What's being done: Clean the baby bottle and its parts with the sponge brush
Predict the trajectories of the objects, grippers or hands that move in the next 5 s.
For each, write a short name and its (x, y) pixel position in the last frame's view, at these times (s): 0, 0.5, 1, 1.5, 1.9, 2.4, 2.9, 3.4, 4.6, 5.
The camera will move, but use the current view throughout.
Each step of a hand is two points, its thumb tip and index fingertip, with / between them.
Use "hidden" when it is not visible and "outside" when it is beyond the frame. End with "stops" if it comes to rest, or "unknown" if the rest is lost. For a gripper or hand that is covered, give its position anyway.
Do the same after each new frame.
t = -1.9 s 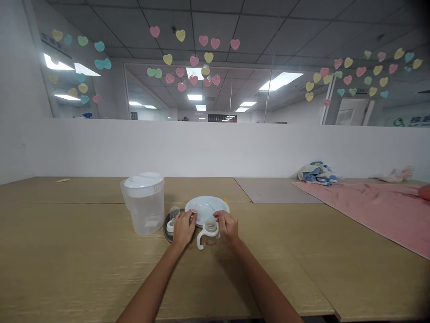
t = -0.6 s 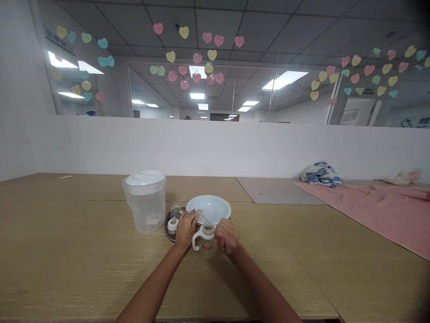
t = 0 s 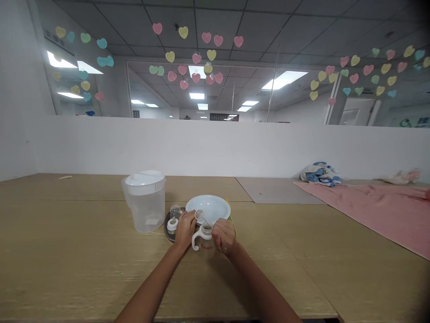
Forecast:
clear bottle straw with round disc: (199, 215) (203, 218) (206, 219) (205, 217) (205, 214) (206, 212) (210, 211) (214, 210) (217, 209) (213, 212)
left hand: (196, 217)/(202, 215) (200, 218)/(205, 215) (204, 217)/(209, 214) (203, 216)/(207, 215) (201, 219)/(204, 208) (204, 221)/(204, 206) (198, 218)/(195, 202) (197, 219)/(195, 201) (199, 219)/(204, 214) (201, 216)/(206, 212)
right hand: (214, 233)/(214, 242) (212, 228)/(210, 237) (210, 219)/(209, 227) (209, 226)/(203, 214) (202, 220)/(207, 200) (204, 220)/(208, 198) (214, 210)/(218, 195) (222, 203)/(221, 196) (219, 205)/(220, 202) (212, 210)/(212, 204)

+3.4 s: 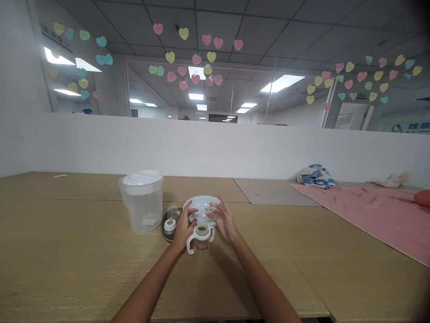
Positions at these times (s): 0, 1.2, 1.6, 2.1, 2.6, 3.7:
clear bottle straw with round disc: (212, 211) (214, 209) (210, 212) (201, 217) (201, 215) (205, 216)
left hand: (195, 219)/(192, 202) (196, 219)/(202, 215) (199, 216)/(203, 212) (202, 220)/(204, 212) (202, 217)/(205, 215) (204, 218)/(207, 216)
right hand: (219, 204)/(218, 196) (216, 205)/(218, 202) (210, 211)/(209, 204) (201, 218)/(201, 216) (205, 215)/(203, 216) (212, 213)/(208, 213)

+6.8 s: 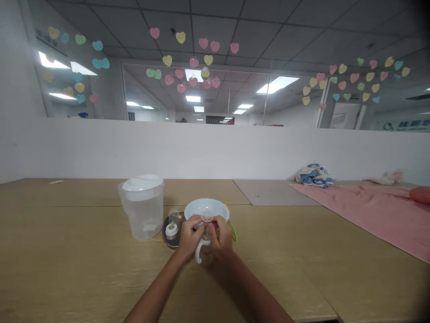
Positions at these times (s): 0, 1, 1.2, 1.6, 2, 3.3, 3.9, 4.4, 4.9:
clear baby bottle with white handles: (206, 249) (208, 241) (208, 241) (209, 239) (205, 247) (207, 240) (207, 238) (207, 239) (210, 240)
white collar ring with nipple: (172, 230) hidden hidden (192, 214) (205, 231) (215, 226) (216, 230) (219, 232) (223, 230)
clear bottle straw with round disc: (207, 218) (209, 227) (209, 227) (210, 227) hidden (208, 230) (208, 230) hidden hidden
left hand: (209, 221)/(212, 221) (174, 226)/(177, 223) (175, 225)/(177, 222) (185, 217)/(189, 213) (197, 228)/(201, 223) (208, 233)/(206, 227) (208, 235)/(210, 227) (211, 237)/(212, 234) (213, 234)/(214, 237)
right hand: (211, 225)/(208, 225) (205, 228)/(208, 224) (205, 228)/(209, 225) (205, 232)/(210, 216) (202, 237)/(205, 221) (214, 233)/(212, 231) (211, 231)/(216, 220) (213, 231)/(218, 223) (218, 229)/(222, 225)

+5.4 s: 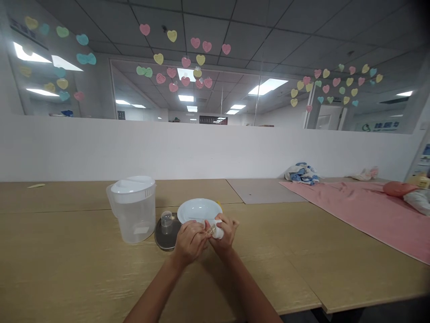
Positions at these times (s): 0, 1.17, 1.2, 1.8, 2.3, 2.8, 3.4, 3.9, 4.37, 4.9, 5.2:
white collar ring with nipple: (217, 229) (227, 220) (228, 219) (205, 224) (205, 224) (204, 225) (204, 225) (206, 225) stops
left hand: (206, 233)/(207, 236) (204, 234)/(200, 212) (205, 235)/(200, 212) (207, 237)/(204, 214) (207, 235)/(203, 215) (207, 236)/(207, 219) (207, 234)/(199, 210) (207, 235)/(200, 210) (207, 242)/(202, 212) (207, 242)/(202, 211) (173, 216)/(170, 207)
right hand: (210, 222)/(216, 225) (217, 215)/(227, 213) (219, 214)/(227, 212) (209, 215)/(203, 222) (212, 218)/(209, 214) (208, 230)/(204, 236) (207, 232)/(206, 227) (206, 228)/(208, 215) (205, 227)/(203, 217) (204, 223)/(207, 219) (201, 223)/(206, 218)

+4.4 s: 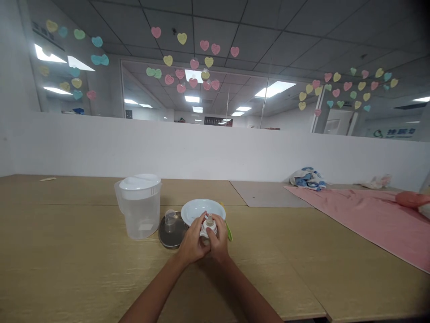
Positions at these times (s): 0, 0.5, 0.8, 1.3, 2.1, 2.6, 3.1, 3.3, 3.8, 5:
clear bottle cap: (170, 219) (170, 219) (170, 219) (172, 219) (211, 221) stops
left hand: (210, 242)/(206, 212) (210, 242)/(207, 211) (177, 215)/(175, 205) (178, 222)/(177, 211) (205, 231)/(206, 216) (207, 234)/(213, 219) (206, 233)/(212, 220) (207, 234)/(213, 221) (203, 240)/(207, 219) (210, 238)/(208, 220)
right hand: (208, 227)/(207, 217) (207, 223)/(211, 219) (205, 223)/(210, 218) (204, 223)/(210, 218) (204, 227)/(214, 215) (209, 230)/(215, 215) (208, 227)/(214, 216) (209, 227)/(215, 216) (208, 224)/(219, 212) (213, 227)/(217, 212)

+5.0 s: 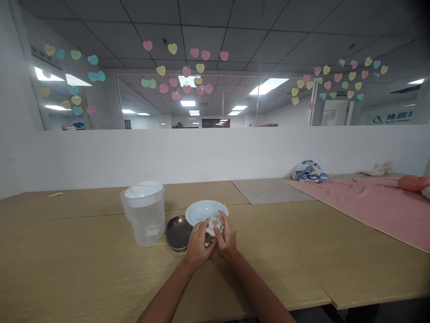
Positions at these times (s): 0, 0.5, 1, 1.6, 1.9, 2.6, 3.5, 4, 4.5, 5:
white collar ring with nipple: (214, 227) (215, 228) (215, 225) (208, 226) (206, 225) (208, 226) (210, 225) (211, 224) (224, 214) (214, 220)
clear bottle cap: (216, 223) (219, 223) (231, 208) (219, 215) (213, 214) hidden hidden hidden hidden hidden
right hand: (217, 227)/(219, 212) (218, 223)/(222, 210) (228, 214)/(234, 204) (216, 218)/(219, 209) (218, 221)/(216, 210) (215, 219)/(211, 219) (220, 217)/(217, 208) (224, 218)/(221, 209) (220, 218)/(223, 208) (211, 225)/(212, 214)

